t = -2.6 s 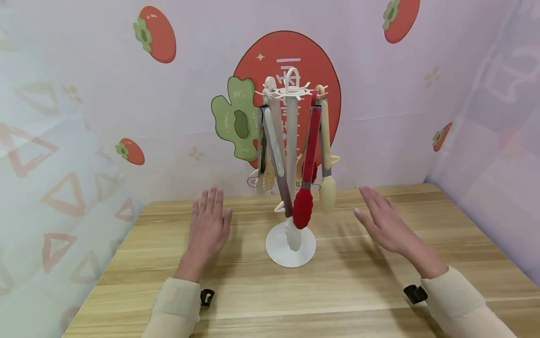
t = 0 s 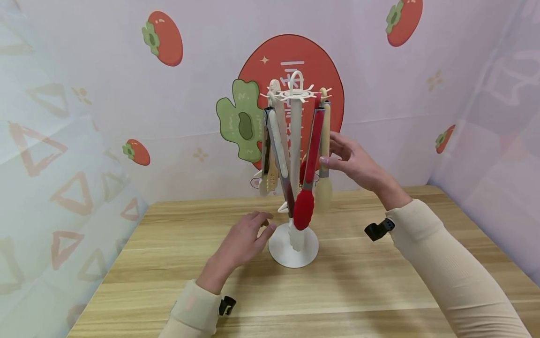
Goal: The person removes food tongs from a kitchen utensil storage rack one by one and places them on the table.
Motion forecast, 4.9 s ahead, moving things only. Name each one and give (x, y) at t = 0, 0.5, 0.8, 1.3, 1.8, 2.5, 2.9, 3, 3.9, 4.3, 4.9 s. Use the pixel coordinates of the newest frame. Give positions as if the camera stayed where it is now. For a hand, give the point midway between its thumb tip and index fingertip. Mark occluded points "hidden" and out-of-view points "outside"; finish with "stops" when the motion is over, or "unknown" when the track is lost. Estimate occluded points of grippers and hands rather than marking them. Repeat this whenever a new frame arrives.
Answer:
cream-yellow tipped steel tongs: (325, 156) (326, 155) (328, 153) (331, 149) (347, 143) (361, 165) (371, 179) (373, 184) (390, 209) (395, 218) (400, 226)
left hand: (270, 224) (271, 221) (266, 214) (265, 209) (261, 202) (251, 181) (251, 178) (250, 178) (248, 173) stops
right hand: (316, 146) (317, 146) (319, 143) (323, 139) (339, 131) (353, 159) (364, 173) (367, 176) (382, 197) (387, 206) (400, 221)

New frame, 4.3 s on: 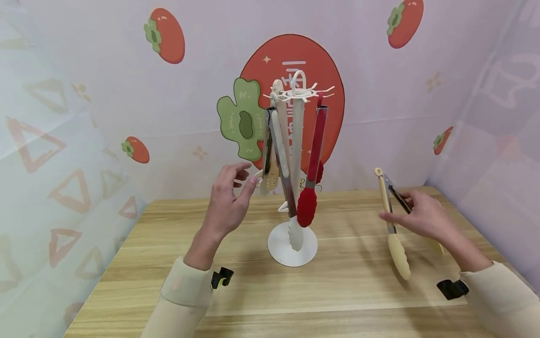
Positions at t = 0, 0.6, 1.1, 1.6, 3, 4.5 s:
cream-yellow tipped steel tongs: (393, 218) (398, 225) (397, 230) (398, 232) (397, 240) (396, 241)
left hand: (249, 172) (251, 171) (251, 171) (252, 171) (257, 158) (261, 157)
right hand: (386, 206) (398, 220) (401, 225) (397, 229) (397, 235) (393, 233)

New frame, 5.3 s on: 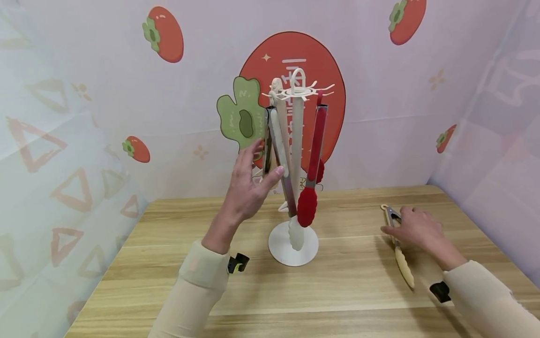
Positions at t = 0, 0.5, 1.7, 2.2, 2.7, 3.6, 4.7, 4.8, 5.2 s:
white-tipped steel tongs: (282, 167) (282, 167) (281, 167) (277, 165) (270, 166) (255, 176) (241, 188) (240, 189) (235, 193)
left hand: (267, 154) (270, 155) (274, 154) (271, 153) (263, 154) (248, 164) (230, 175) (229, 176) (225, 180)
right hand: (392, 223) (382, 220) (370, 218) (363, 213) (353, 204) (340, 192) (330, 179) (328, 178) (324, 174)

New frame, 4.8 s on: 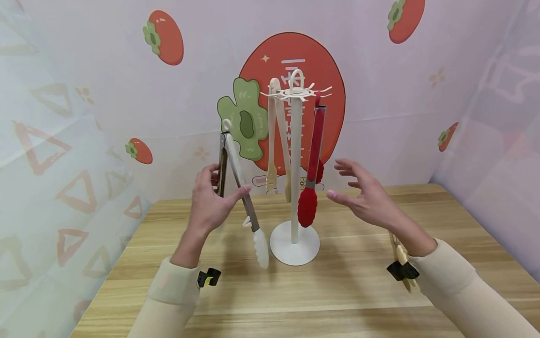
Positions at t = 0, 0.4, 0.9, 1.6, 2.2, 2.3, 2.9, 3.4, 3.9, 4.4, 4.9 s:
white-tipped steel tongs: (240, 189) (235, 194) (230, 203) (222, 214) (216, 226) (215, 228) (209, 238) (208, 244) (208, 249) (207, 256) (207, 260)
left hand: (230, 177) (226, 180) (221, 188) (211, 200) (205, 210) (204, 213) (198, 227) (196, 232) (194, 234) (194, 242) (195, 248)
right hand: (328, 177) (324, 174) (323, 171) (321, 170) (320, 171) (319, 170) (312, 165) (311, 163) (310, 162) (308, 159) (307, 158)

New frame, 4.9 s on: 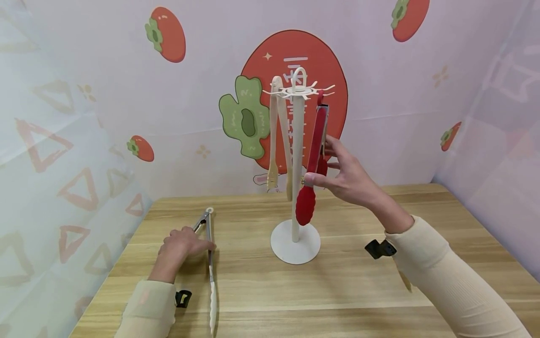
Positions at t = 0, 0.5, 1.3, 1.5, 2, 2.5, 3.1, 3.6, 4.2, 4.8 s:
white-tipped steel tongs: (208, 258) (207, 260) (205, 263) (204, 264) stops
red-tipped steel tongs: (315, 159) (315, 159) (315, 160) (315, 159) (315, 158) (316, 158) (323, 155) (334, 157) (348, 164) (352, 175)
left hand: (196, 246) (196, 248) (196, 249) (196, 246) (197, 236) (203, 230) (207, 223) (210, 217) (214, 206) (218, 201)
right hand: (309, 156) (308, 156) (308, 155) (308, 156) (308, 155) (308, 155) (316, 153) (326, 154) (340, 163) (345, 174)

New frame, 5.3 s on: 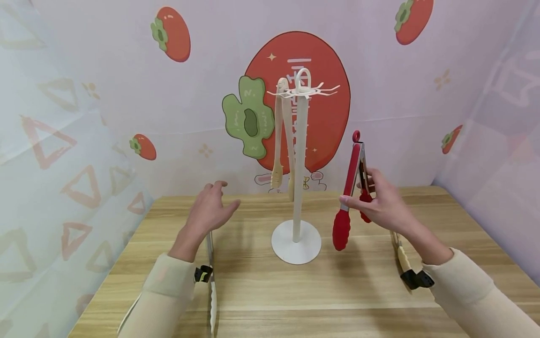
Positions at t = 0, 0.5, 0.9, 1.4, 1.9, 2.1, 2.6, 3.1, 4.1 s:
red-tipped steel tongs: (354, 187) (355, 196) (356, 201) (356, 211) (355, 219) (355, 221) (355, 228) (356, 234) (356, 239)
left hand: (227, 193) (233, 189) (236, 187) (238, 185) (239, 185) (240, 184) (244, 181) (250, 177) (254, 175)
right hand: (348, 187) (352, 197) (354, 204) (353, 215) (352, 221) (351, 222) (349, 227) (348, 232) (346, 243)

